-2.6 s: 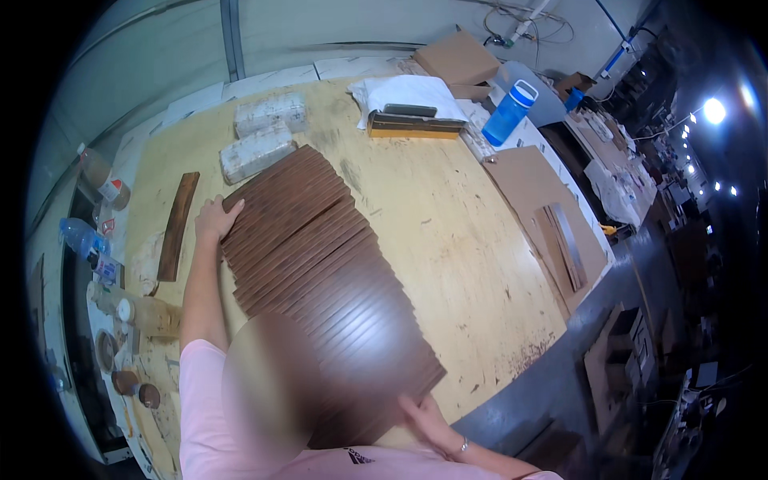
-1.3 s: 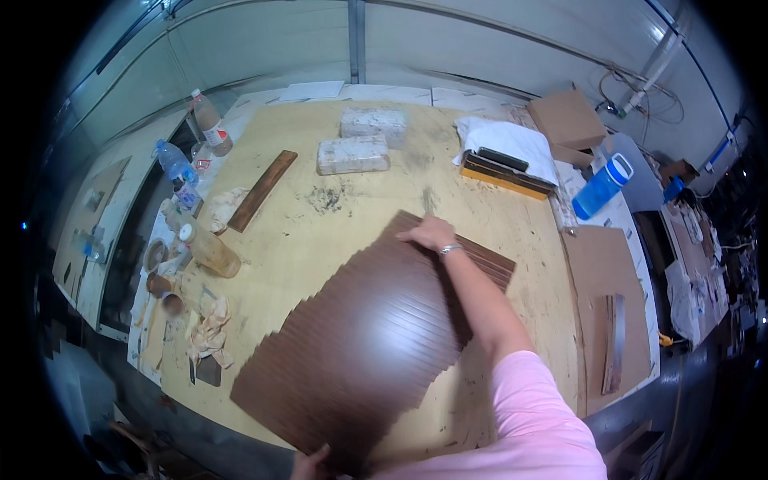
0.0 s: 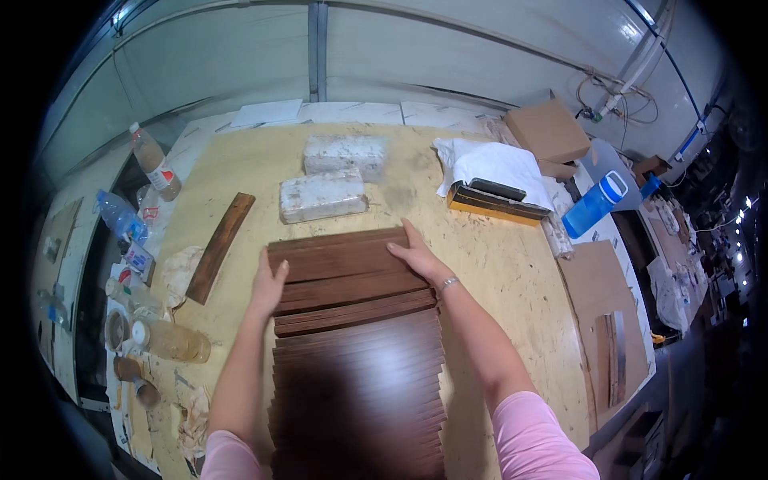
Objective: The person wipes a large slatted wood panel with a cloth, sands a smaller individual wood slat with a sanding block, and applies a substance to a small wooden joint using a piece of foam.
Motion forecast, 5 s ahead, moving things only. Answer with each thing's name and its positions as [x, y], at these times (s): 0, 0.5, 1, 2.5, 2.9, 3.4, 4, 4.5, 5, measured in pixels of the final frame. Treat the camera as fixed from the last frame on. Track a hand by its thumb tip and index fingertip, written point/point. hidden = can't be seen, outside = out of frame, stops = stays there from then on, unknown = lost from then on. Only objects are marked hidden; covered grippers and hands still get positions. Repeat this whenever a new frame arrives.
bunch of dark wooden slats: [356, 354] [348, 326] [352, 339] [350, 370] [349, 373] [351, 382] [350, 383] [348, 383] [344, 366]
left hand: [283, 263]/[262, 247] [265, 241]/[247, 230] [308, 325]/[284, 283] [260, 391]/[241, 367] [281, 442]/[265, 414] [255, 443]/[247, 419] [295, 474]/[282, 451] [254, 418]/[251, 396] [257, 375]/[270, 363]
right hand: [385, 245]/[401, 218] [370, 213]/[387, 196] [403, 276]/[421, 254] [433, 344]/[438, 321] [428, 400]/[433, 374] [452, 401]/[452, 375] [443, 453]/[447, 425] [438, 399]/[439, 372] [420, 352]/[426, 327]

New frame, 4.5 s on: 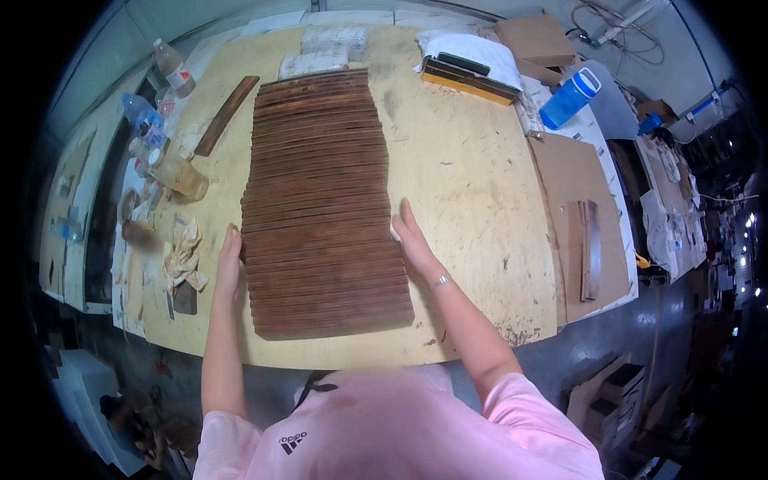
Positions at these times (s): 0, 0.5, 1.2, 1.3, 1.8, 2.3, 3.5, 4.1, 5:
left hand: [236, 233]/[239, 223] [247, 198]/[261, 194] [260, 147]/[266, 143] [261, 151]/[261, 144] [294, 172]/[278, 143] [299, 210]/[283, 176] [326, 312]/[301, 267] [331, 285]/[308, 241] [197, 302]/[182, 290]
right hand: [394, 216]/[403, 205] [384, 176]/[397, 166] [378, 138]/[385, 131] [374, 139]/[387, 129] [346, 153]/[363, 122] [338, 188]/[352, 150] [355, 304]/[357, 250] [346, 283]/[355, 233] [348, 278]/[355, 234]

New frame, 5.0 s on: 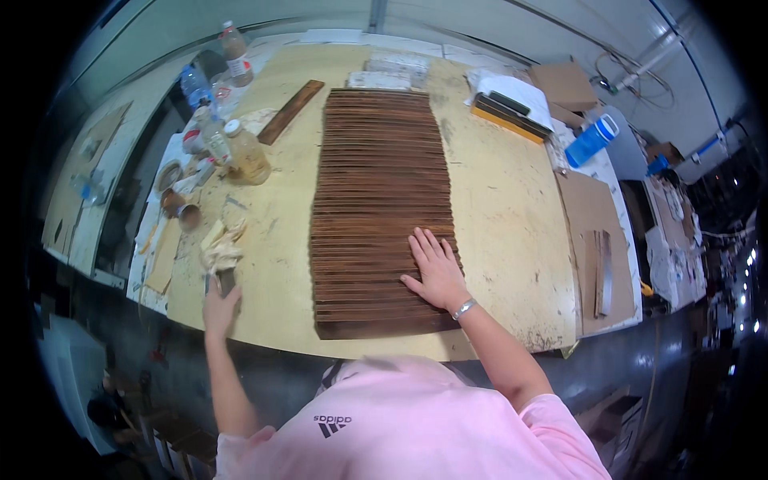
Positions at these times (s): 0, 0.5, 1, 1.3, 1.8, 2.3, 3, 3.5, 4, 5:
bunch of dark wooden slats: [382, 202] [382, 202] [382, 202] [387, 200] [395, 195] [395, 195] [403, 196] [405, 192] [403, 187] [399, 178]
gray sanding block: [226, 282] [269, 247] [334, 272] [444, 287] [431, 245] [443, 257] [413, 211] [434, 210] [413, 213] [366, 215]
left hand: [236, 287]/[217, 274] [243, 243]/[261, 239] [331, 295]/[328, 255] [414, 299]/[437, 268] [405, 265]/[430, 239] [413, 276]/[441, 255] [391, 238]/[409, 210] [409, 229]/[428, 207] [402, 226]/[401, 204] [363, 240]/[361, 209]
right hand: [404, 276]/[414, 236] [388, 269]/[403, 228] [451, 287]/[475, 252] [433, 323]/[454, 273] [432, 325]/[455, 273] [430, 324]/[453, 272] [431, 322]/[453, 272] [433, 325]/[454, 275] [439, 241]/[459, 222] [424, 226]/[442, 210]

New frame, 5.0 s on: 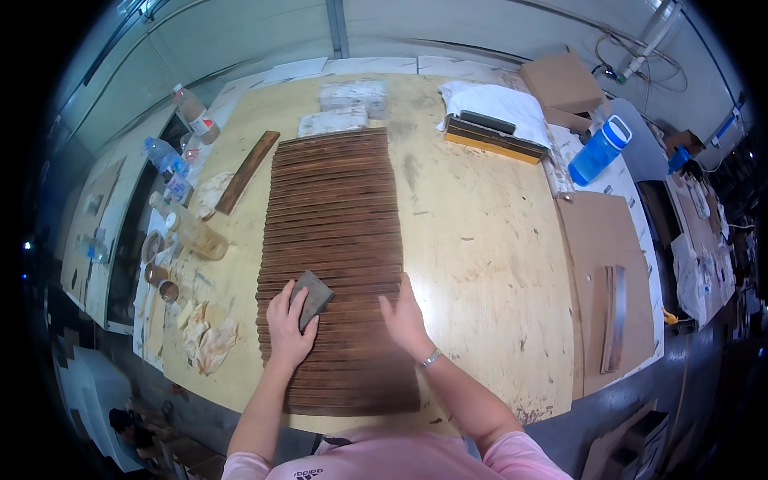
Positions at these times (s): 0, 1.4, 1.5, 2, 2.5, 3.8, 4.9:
bunch of dark wooden slats: [334, 258] [336, 208] [335, 207] [341, 201] [341, 201] [338, 208] [336, 205]
gray sanding block: [311, 296] [323, 135] [299, 141] [338, 136] [358, 132] [373, 129] [292, 133]
left hand: [314, 320]/[305, 290] [305, 153]/[319, 130] [287, 158]/[300, 135] [336, 152]/[343, 131] [356, 148]/[364, 128] [367, 145]/[372, 125] [286, 153]/[293, 130]
right hand: [383, 297]/[408, 274] [366, 147]/[389, 130] [363, 147]/[387, 129] [363, 150]/[386, 133] [363, 151]/[378, 137] stops

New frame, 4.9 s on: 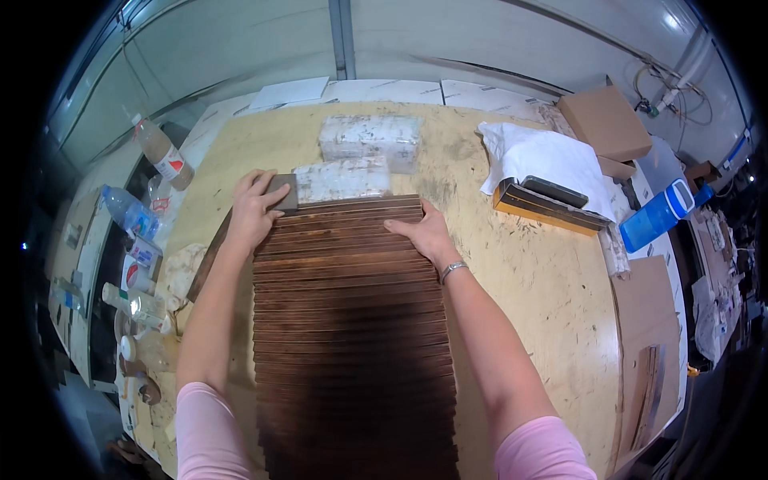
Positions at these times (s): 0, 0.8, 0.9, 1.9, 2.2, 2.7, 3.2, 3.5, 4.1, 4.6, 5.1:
gray sanding block: [280, 193] [407, 183] [405, 183] [268, 200] [256, 201] [278, 220] [255, 241] [287, 250] [299, 232] [288, 232] [265, 234]
left hand: [273, 221]/[281, 188] [400, 204]/[414, 176] [393, 204]/[406, 176] [279, 219]/[275, 193] [272, 221]/[267, 196] [277, 240]/[277, 215] [270, 272]/[268, 242] [294, 280]/[292, 253] [295, 258]/[299, 225] [287, 256]/[299, 225] [268, 262]/[274, 230]

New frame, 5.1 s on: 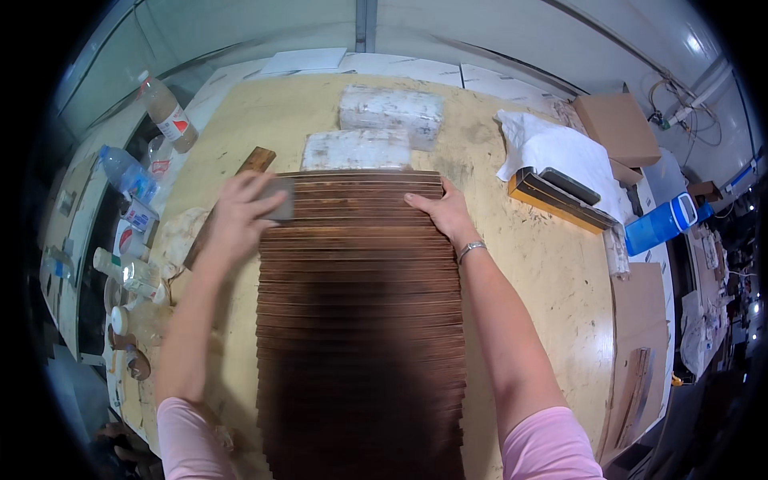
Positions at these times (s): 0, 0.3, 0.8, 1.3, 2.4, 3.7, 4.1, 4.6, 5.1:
bunch of dark wooden slats: [360, 298] [363, 299] [365, 304] [369, 306] [362, 316] [363, 327] stops
gray sanding block: [275, 200] [271, 203] [409, 199] [457, 203] [257, 241] [200, 338] [185, 358] stops
left hand: [275, 230]/[285, 197] [274, 232]/[282, 200] [380, 225]/[394, 192] [402, 221]/[424, 194] [263, 252]/[269, 219] [243, 329]/[233, 296] [261, 340]/[247, 312] [264, 262]/[258, 252] [256, 226]/[289, 224]
right hand: [406, 197]/[423, 181] [410, 195]/[428, 179] [439, 218]/[462, 201] [416, 256]/[436, 216] [425, 252]/[447, 222] [424, 244]/[450, 221] [441, 269]/[455, 246] [436, 252]/[465, 226] [430, 248]/[438, 220]

